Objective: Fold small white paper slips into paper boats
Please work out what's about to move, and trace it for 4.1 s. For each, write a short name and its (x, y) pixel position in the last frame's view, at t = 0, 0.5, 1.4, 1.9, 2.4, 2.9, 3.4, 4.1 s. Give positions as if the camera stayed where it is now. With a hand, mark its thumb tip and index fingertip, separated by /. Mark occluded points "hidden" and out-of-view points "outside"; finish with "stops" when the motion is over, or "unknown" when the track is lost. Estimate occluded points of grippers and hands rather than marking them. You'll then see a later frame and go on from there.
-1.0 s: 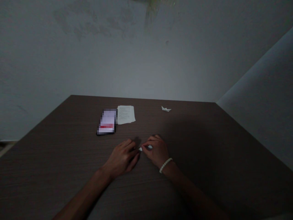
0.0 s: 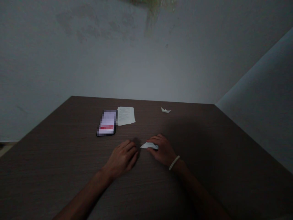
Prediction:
small folded white paper slip: (149, 145) (144, 146) (143, 150) stops
left hand: (137, 152)/(138, 153) (139, 156)/(141, 157) (141, 157)/(143, 149) (140, 158)/(144, 152) (139, 157)/(145, 155) (140, 157)/(148, 154) (138, 159)/(150, 153) (139, 160)/(150, 152)
right hand: (148, 149)/(146, 143) (149, 146)/(145, 140) (147, 147)/(146, 142) (147, 146)/(147, 144) (148, 146)/(148, 147) (148, 147)/(147, 150) (150, 151)/(148, 150) (150, 146)/(150, 148)

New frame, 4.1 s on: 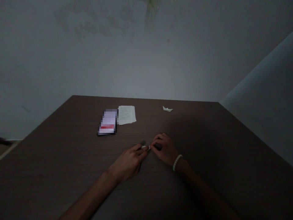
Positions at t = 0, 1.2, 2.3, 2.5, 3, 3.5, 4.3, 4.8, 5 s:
left hand: (140, 159)/(152, 152) (141, 158)/(150, 153) (140, 158)/(149, 152) (140, 156)/(146, 152) (143, 155)/(142, 153) (142, 153)/(142, 153) (139, 151)/(140, 146) (136, 151)/(139, 146) (139, 149)/(140, 143)
right hand: (152, 146)/(152, 147) (153, 144)/(152, 145) (154, 145)/(154, 144) (154, 145)/(154, 144) (153, 151)/(149, 147) (150, 151)/(149, 148) (147, 151)/(146, 152) (145, 153)/(143, 154) (147, 149)/(144, 148)

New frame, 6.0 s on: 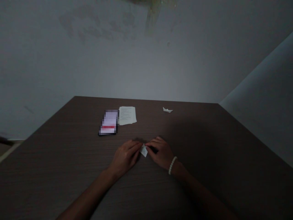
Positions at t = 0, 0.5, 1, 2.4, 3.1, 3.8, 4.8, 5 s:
left hand: (139, 150)/(144, 146) (139, 152)/(144, 148) (139, 154)/(145, 152) (139, 156)/(146, 151) (139, 157)/(145, 152) (139, 156)/(145, 151) (139, 155)/(140, 157) (139, 154)/(139, 158)
right hand: (147, 147)/(144, 147) (148, 149)/(145, 147) (150, 151)/(146, 149) (149, 151)/(145, 146) (151, 152)/(150, 153) (148, 150)/(150, 151) (148, 151)/(143, 144) (148, 152)/(143, 145)

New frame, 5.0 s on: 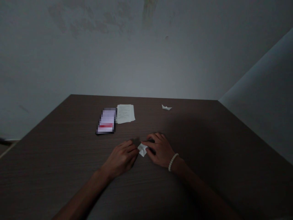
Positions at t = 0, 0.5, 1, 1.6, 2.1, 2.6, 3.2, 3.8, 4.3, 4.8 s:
left hand: (137, 153)/(138, 156) (137, 154)/(137, 156) (140, 158)/(145, 152) (142, 161)/(145, 160) (143, 156)/(144, 156) (140, 154)/(141, 156) (139, 153)/(140, 155) (139, 152)/(141, 151) (139, 153)/(140, 154) (140, 148)/(140, 150)
right hand: (147, 150)/(141, 143) (147, 149)/(142, 143) (147, 149)/(141, 143) (147, 149)/(143, 144) (147, 149)/(142, 145) (149, 153)/(147, 150) (148, 150)/(149, 151) stops

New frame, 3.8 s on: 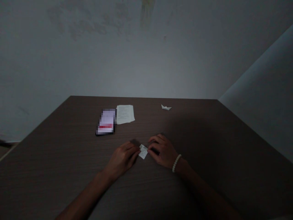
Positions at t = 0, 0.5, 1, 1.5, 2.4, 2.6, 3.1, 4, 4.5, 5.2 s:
left hand: (139, 152)/(141, 151) (139, 153)/(140, 154) (140, 149)/(140, 150) (139, 149)/(138, 151) (141, 156)/(144, 155) (141, 154)/(143, 153) (139, 148)/(140, 149) (140, 149)/(142, 150) (140, 149)/(144, 145) (140, 149)/(144, 147)

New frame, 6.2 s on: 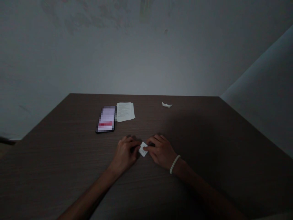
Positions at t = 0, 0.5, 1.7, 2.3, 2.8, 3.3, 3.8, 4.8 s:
small folded white paper slip: (143, 149) (145, 148) (146, 147) (147, 147) (147, 147) (148, 146) stops
left hand: (138, 147)/(142, 145) (138, 151)/(145, 149) (140, 155)/(145, 153) (141, 156)/(148, 151) (141, 155)/(146, 151) (141, 156)/(147, 151) (142, 155)/(148, 150) (140, 155)/(148, 149)
right hand: (149, 150)/(144, 151) (152, 146)/(146, 149) (152, 142)/(151, 141) (147, 145)/(147, 146) (147, 145)/(147, 143) (151, 140)/(150, 142) (147, 144)/(146, 144) (147, 152)/(147, 145)

